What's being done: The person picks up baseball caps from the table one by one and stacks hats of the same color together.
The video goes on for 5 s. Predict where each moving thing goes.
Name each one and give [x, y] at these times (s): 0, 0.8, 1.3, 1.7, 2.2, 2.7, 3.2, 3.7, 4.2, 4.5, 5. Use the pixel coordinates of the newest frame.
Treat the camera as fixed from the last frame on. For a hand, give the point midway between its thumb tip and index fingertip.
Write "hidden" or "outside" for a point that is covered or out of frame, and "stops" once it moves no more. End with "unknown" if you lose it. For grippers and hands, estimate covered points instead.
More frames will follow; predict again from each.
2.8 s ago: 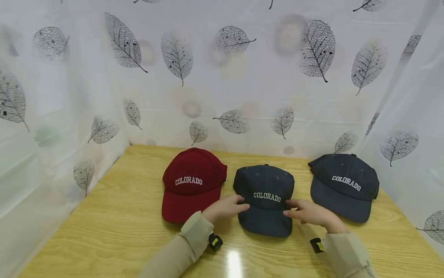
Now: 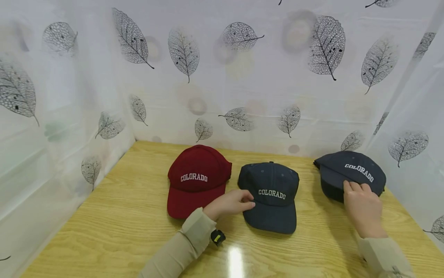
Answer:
navy Colorado baseball cap: [352, 172] [320, 152] [284, 152] [266, 158] [264, 160] [258, 161] [262, 167] [269, 181] [273, 184] [275, 184] [275, 187]
left hand: [254, 205] [251, 194] [239, 170] [228, 159] [238, 162] [236, 165] [232, 164] [239, 171] [242, 174] [243, 181] [247, 186]
right hand: [347, 186] [330, 175] [301, 181] [285, 189] [279, 192] [275, 195] [290, 186] [305, 171] [300, 178] [305, 176] [301, 183]

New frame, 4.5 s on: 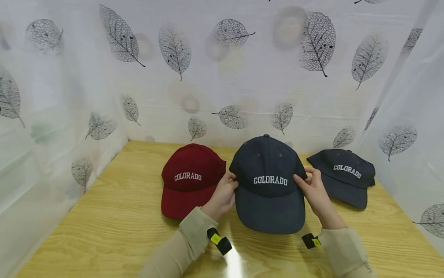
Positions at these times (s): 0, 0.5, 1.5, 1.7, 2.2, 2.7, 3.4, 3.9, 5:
navy Colorado baseball cap: [268, 181] [268, 184] [266, 189] [266, 186] [264, 187] [263, 190] [265, 200] stops
left hand: [237, 179] [241, 184] [244, 187] [243, 186] [241, 186] [242, 189] [243, 201] [240, 196] [257, 160]
right hand: [298, 172] [294, 180] [287, 185] [287, 181] [282, 186] [282, 192] [281, 200] [284, 202] [284, 223]

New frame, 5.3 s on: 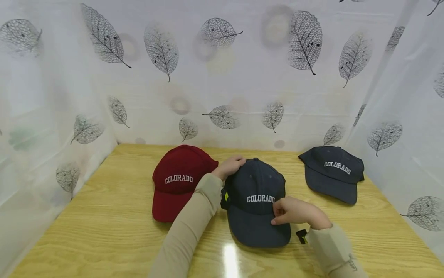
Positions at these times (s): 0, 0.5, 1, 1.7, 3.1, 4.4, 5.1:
navy Colorado baseball cap: [257, 201] [257, 198] [257, 197] [256, 197] [252, 183] stops
left hand: [247, 162] [243, 160] [235, 173] [232, 204] [233, 193] [234, 196] [232, 202]
right hand: [275, 223] [276, 223] [279, 217] [282, 211] [274, 201] [272, 204] [276, 197]

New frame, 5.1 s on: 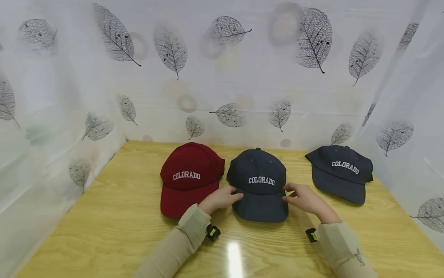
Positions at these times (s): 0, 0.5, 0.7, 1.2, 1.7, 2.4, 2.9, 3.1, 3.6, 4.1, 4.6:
navy Colorado baseball cap: [341, 172] [341, 172] [341, 172] [340, 172] [341, 172] [327, 165] [316, 165] [315, 163] [315, 146] [299, 149] [270, 156]
right hand: [283, 195] [298, 192] [308, 192] [330, 196] [334, 192] [332, 175] [329, 171] [333, 169] [350, 159] [344, 161] [299, 167]

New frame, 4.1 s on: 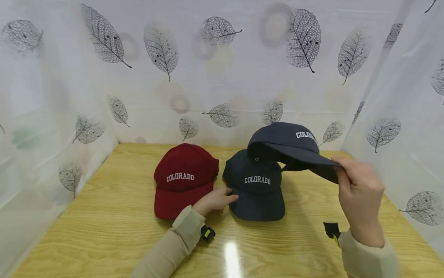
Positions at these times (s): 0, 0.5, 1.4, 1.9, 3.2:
navy Colorado baseball cap: [290, 148] [261, 155] [254, 176] [253, 180] [257, 181]
left hand: [236, 195] [235, 194] [227, 185] [229, 186] [233, 189]
right hand: [334, 159] [290, 166] [264, 205] [261, 213] [280, 196]

